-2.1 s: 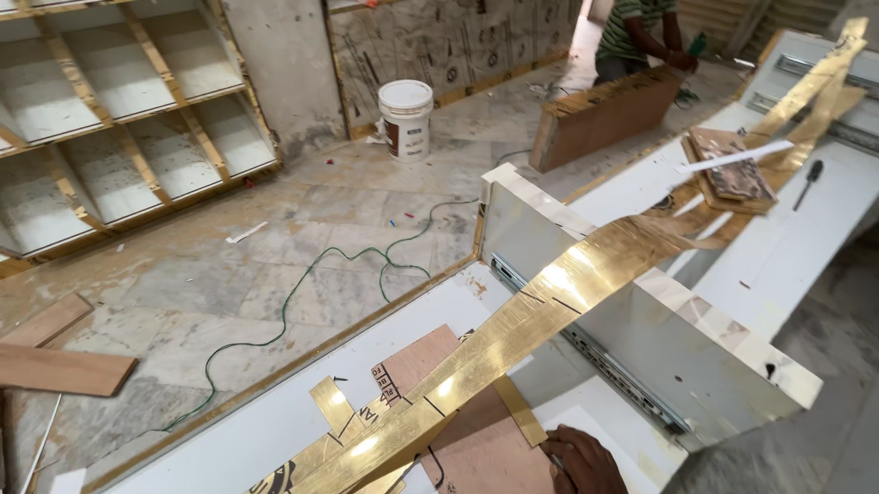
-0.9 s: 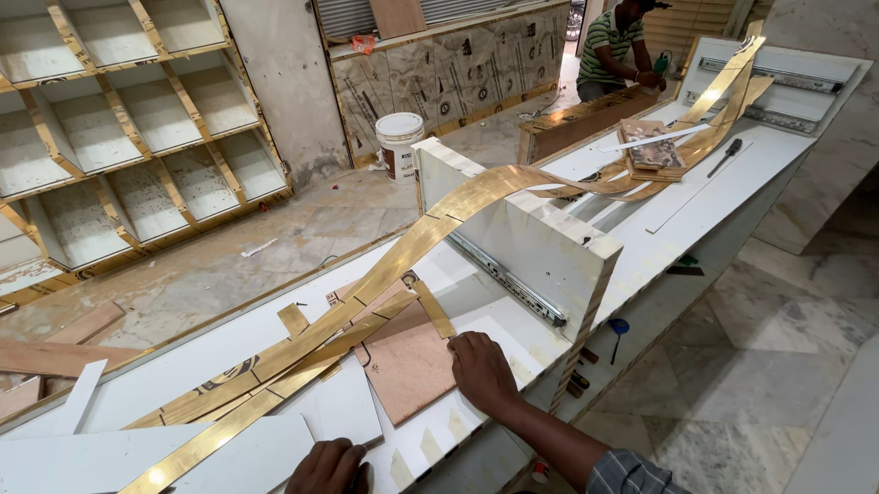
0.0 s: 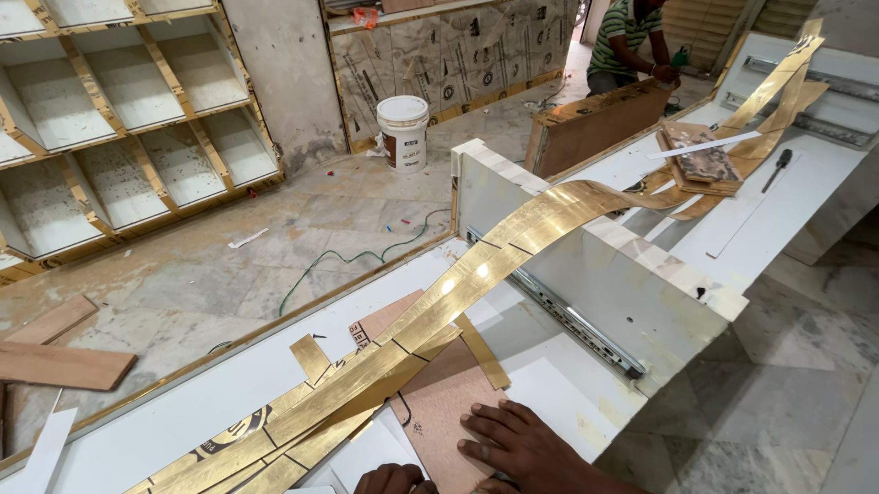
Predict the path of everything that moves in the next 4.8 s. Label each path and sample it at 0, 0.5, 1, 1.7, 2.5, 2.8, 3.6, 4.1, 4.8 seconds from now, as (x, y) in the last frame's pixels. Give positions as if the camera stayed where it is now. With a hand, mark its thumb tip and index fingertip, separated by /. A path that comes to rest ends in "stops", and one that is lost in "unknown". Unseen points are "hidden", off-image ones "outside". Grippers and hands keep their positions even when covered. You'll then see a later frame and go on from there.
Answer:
left hand: (433, 492)/(426, 486) (438, 487)/(429, 478) (434, 484)/(429, 467) outside outside outside outside outside outside
right hand: (475, 486)/(462, 445) (477, 481)/(466, 439) (475, 476)/(463, 432) (473, 493)/(457, 440) (495, 469)/(483, 446) outside outside outside outside

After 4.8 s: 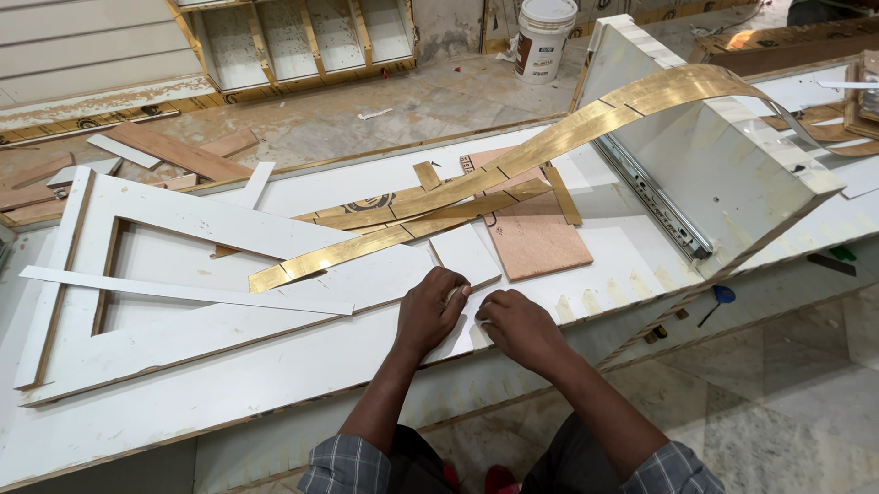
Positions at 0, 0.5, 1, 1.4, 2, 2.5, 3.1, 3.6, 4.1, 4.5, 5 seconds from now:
crumpled masking tape ball: (452, 292) (453, 297) (451, 298) (450, 299) (447, 303) (443, 302) (454, 299) (499, 323) (501, 316) (504, 302) (503, 303)
strip of masking tape: (478, 333) (475, 331) (478, 334) (475, 331) (474, 340) (474, 357) (462, 409) (523, 295) (523, 291) hidden hidden
left hand: (467, 288)/(463, 288) (469, 293)/(462, 292) (469, 293)/(460, 292) (469, 295)/(461, 293) (466, 299)/(460, 296) (460, 298)/(451, 294) (456, 301)/(462, 276) (515, 329)/(510, 299) (502, 313)/(507, 295) (487, 287)/(487, 273) (501, 295)/(503, 287)
right hand: (488, 326)/(483, 319) (484, 323)/(487, 314) (477, 326)/(478, 322) (481, 331)/(480, 322) (481, 342)/(481, 334) (490, 383)/(485, 374) (479, 397)/(483, 381) (511, 305)/(529, 290) (521, 300)/(520, 281) (507, 313)/(498, 285) (506, 269)/(511, 286)

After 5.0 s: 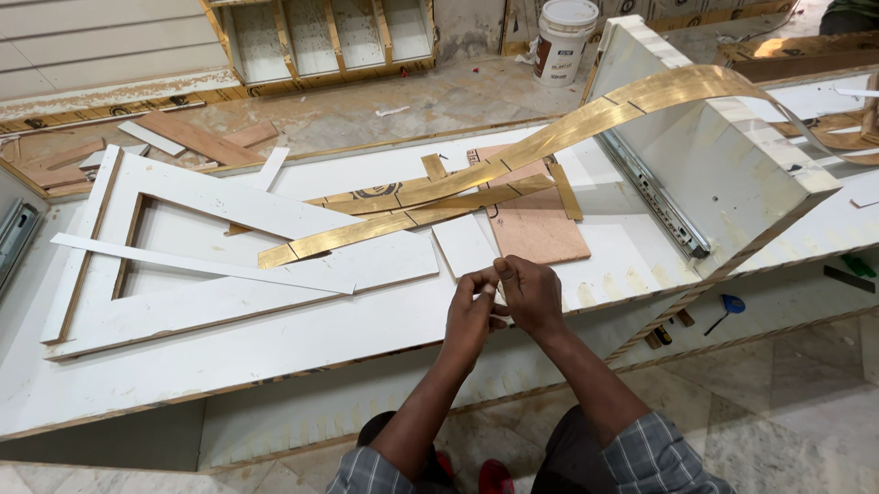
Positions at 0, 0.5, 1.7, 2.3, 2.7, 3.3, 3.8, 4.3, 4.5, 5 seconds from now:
crumpled masking tape ball: (494, 292) (482, 250) (510, 277) (506, 281) (495, 275) (492, 281) (475, 275) stops
left hand: (492, 285)/(495, 278) (539, 381)/(529, 359) (545, 426)/(550, 396) (507, 300)/(497, 252) (503, 287)/(496, 255) (503, 295)/(499, 251) (484, 270)/(485, 263) stops
right hand: (498, 259)/(503, 277) (486, 260)/(482, 225) (522, 277)/(524, 252) (537, 294)/(531, 266) (528, 292)/(521, 271) (505, 277)/(503, 274) (503, 304)/(497, 298) (512, 304)/(500, 299) (509, 304)/(499, 300) (495, 299)/(500, 296)

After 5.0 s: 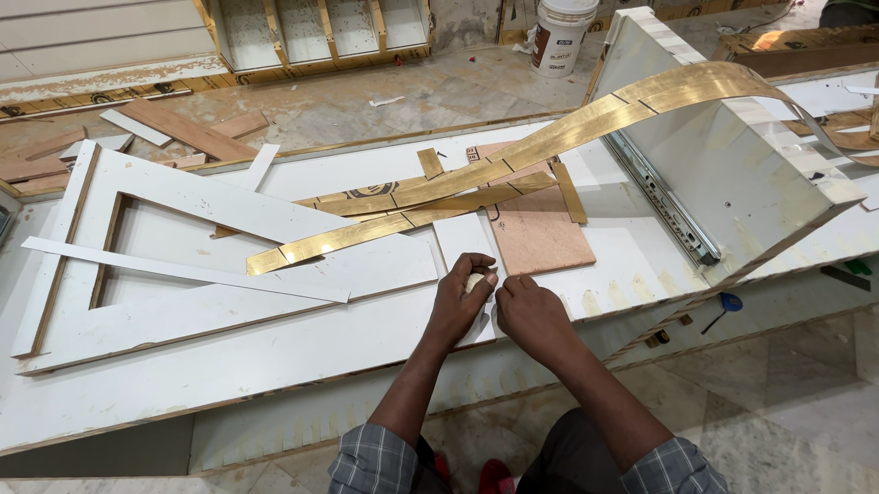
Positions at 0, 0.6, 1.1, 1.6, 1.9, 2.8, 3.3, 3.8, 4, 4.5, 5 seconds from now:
crumpled masking tape ball: (477, 283) (474, 280) (477, 282) (488, 283) (484, 276) (493, 275) (497, 270) (491, 277) (486, 283) (485, 291) (486, 272)
strip of masking tape: (497, 324) (500, 322) (502, 346) (489, 357) (458, 404) (513, 284) (516, 271) (509, 277) hidden hidden hidden
left hand: (495, 277)/(491, 265) (487, 284)/(489, 266) (489, 285)/(492, 267) (484, 267)/(502, 271) (461, 260)/(496, 261) (507, 294)/(501, 256) (492, 270)/(501, 256) (479, 261)/(499, 265) (508, 282)/(496, 276) (515, 286)/(498, 295) (485, 285)/(495, 257)
right hand: (502, 304)/(507, 302) (497, 316)/(498, 307) (509, 355)/(509, 349) (497, 383)/(495, 377) (464, 406)/(462, 397) (515, 280)/(528, 268) (515, 273)/(518, 265) (490, 291)/(502, 266) (488, 296)/(498, 279) (554, 298)/(546, 293) (544, 306)/(542, 302)

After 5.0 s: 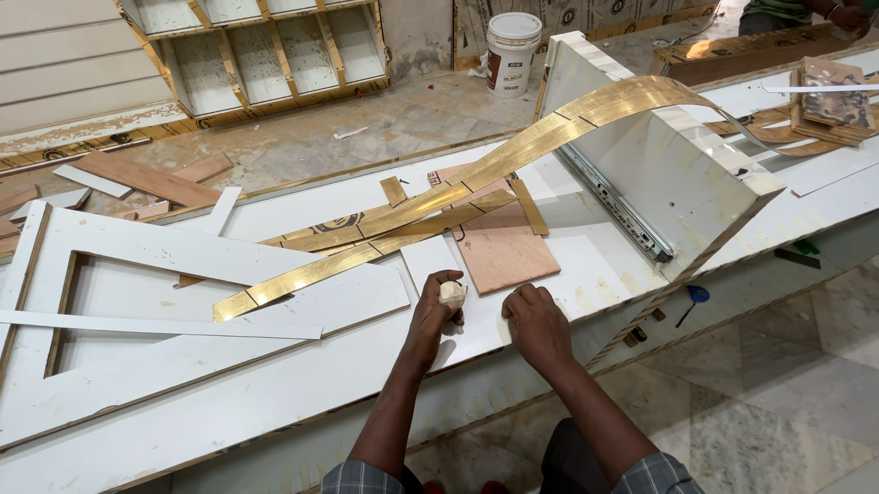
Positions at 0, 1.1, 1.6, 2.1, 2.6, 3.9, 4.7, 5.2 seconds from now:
crumpled masking tape ball: (452, 292) (467, 314) (463, 309) (460, 305) (456, 301) (456, 297) (460, 299) (453, 294)
strip of masking tape: (504, 332) (508, 327) (507, 327) (505, 329) (508, 353) (470, 327) (472, 311) (468, 298)
left hand: (451, 305)/(460, 276) (485, 320)/(474, 315) (483, 312)/(472, 306) (473, 307)/(472, 295) (462, 298)/(470, 293) (438, 284)/(466, 280) (458, 290)/(469, 279) (440, 283)/(456, 277)
right hand: (513, 319)/(510, 315) (509, 322)/(510, 315) (515, 308)/(520, 305) (506, 326)/(501, 321) (521, 360)/(511, 356) (483, 324)/(491, 303) (475, 298)/(481, 292) (474, 298)/(483, 292)

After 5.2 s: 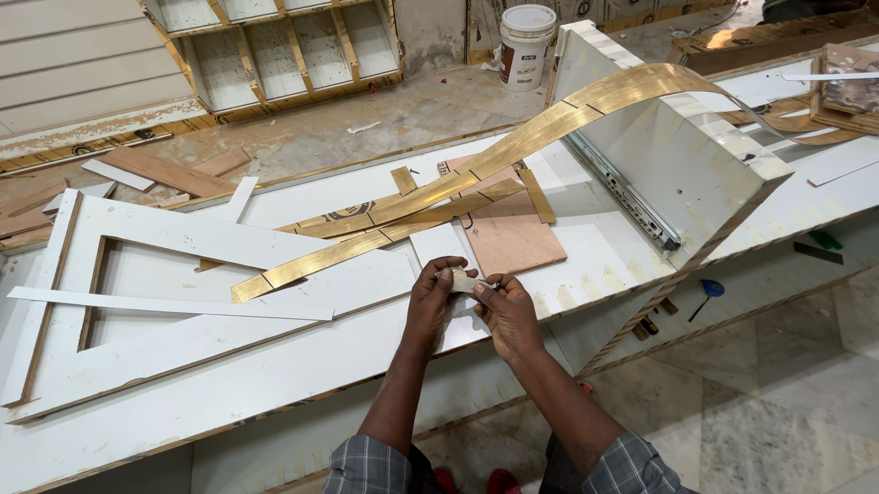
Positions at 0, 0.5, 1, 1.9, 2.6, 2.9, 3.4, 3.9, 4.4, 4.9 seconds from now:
crumpled masking tape ball: (460, 280) (463, 280) (471, 283) (477, 291) (480, 296) (487, 293) (503, 287) (500, 285) (499, 285) (506, 292)
strip of masking tape: (540, 305) (540, 305) (540, 305) (540, 305) (540, 305) (540, 305) (540, 305) (536, 305) (540, 305) (543, 322)
left hand: (447, 269)/(462, 263) (440, 271)/(456, 261) (450, 269)/(451, 261) (481, 287)/(487, 282) (499, 287)/(491, 290) (510, 288)/(495, 285) (522, 293)/(511, 279) (518, 287)/(509, 279) (518, 286)/(509, 279) (508, 271)/(510, 282)
right hand: (481, 284)/(490, 279) (482, 281)/(487, 281) (481, 289)/(489, 283) (481, 293)/(482, 292) (555, 297)/(545, 288) (552, 295)/(543, 290) (554, 298)/(542, 294) (538, 297)/(543, 294) (538, 309)/(537, 288) (553, 329)/(543, 326)

